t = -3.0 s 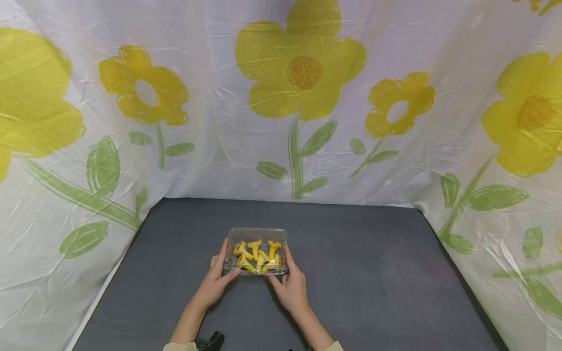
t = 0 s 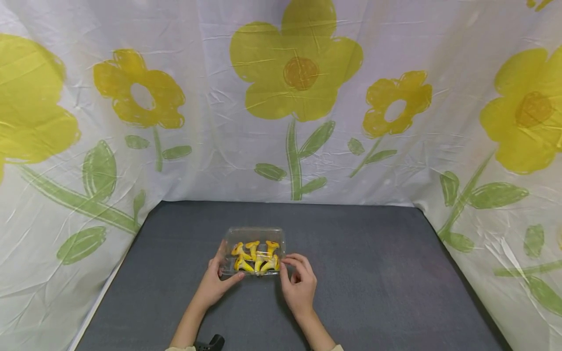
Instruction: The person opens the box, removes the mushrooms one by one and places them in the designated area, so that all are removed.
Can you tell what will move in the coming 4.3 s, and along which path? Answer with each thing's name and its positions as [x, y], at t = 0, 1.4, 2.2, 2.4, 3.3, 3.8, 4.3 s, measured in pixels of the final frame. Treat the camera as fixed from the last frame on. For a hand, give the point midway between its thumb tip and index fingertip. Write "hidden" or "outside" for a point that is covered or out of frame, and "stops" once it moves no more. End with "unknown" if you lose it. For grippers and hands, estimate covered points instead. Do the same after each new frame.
clear plastic clamshell box: [253, 252] [254, 249] [254, 244] stops
right hand: [276, 262] [280, 232] [280, 214] [280, 209] [279, 208] [281, 216] [281, 218]

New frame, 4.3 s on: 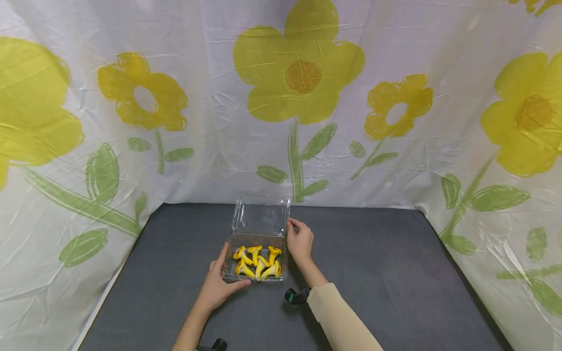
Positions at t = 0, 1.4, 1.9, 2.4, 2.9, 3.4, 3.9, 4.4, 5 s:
right hand: [282, 220] [283, 225] [274, 237] [268, 244] [268, 246] [268, 248] [268, 249] [269, 243] [271, 235]

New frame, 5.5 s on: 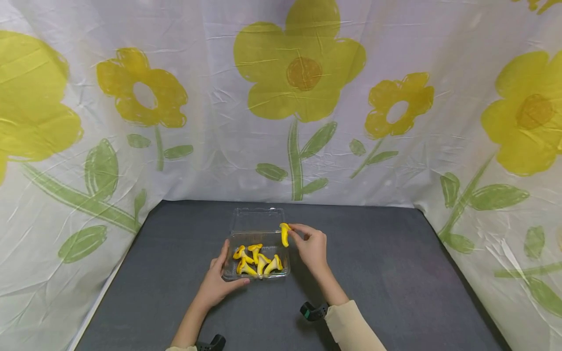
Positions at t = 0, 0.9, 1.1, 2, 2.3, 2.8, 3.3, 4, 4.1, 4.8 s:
yellow chanterelle mushroom: [284, 233] [302, 239] [302, 240] [303, 239] [292, 241] stops
right hand: [282, 227] [300, 233] [300, 235] [301, 235] [302, 236] [302, 235] [296, 237] [270, 258] stops

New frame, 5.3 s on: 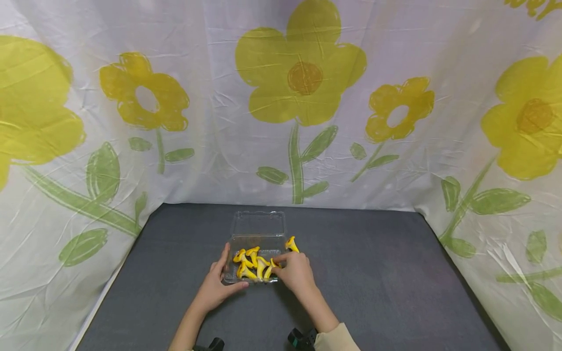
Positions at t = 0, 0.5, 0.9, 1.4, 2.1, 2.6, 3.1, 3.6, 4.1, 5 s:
yellow chanterelle mushroom with pale underside: [270, 269] [272, 267] [272, 265] [274, 261] [284, 248] [304, 240] [306, 241] [306, 243] [306, 243] [302, 245]
right hand: [267, 265] [269, 262] [270, 259] [272, 254] [283, 243] [302, 235] [304, 238] stops

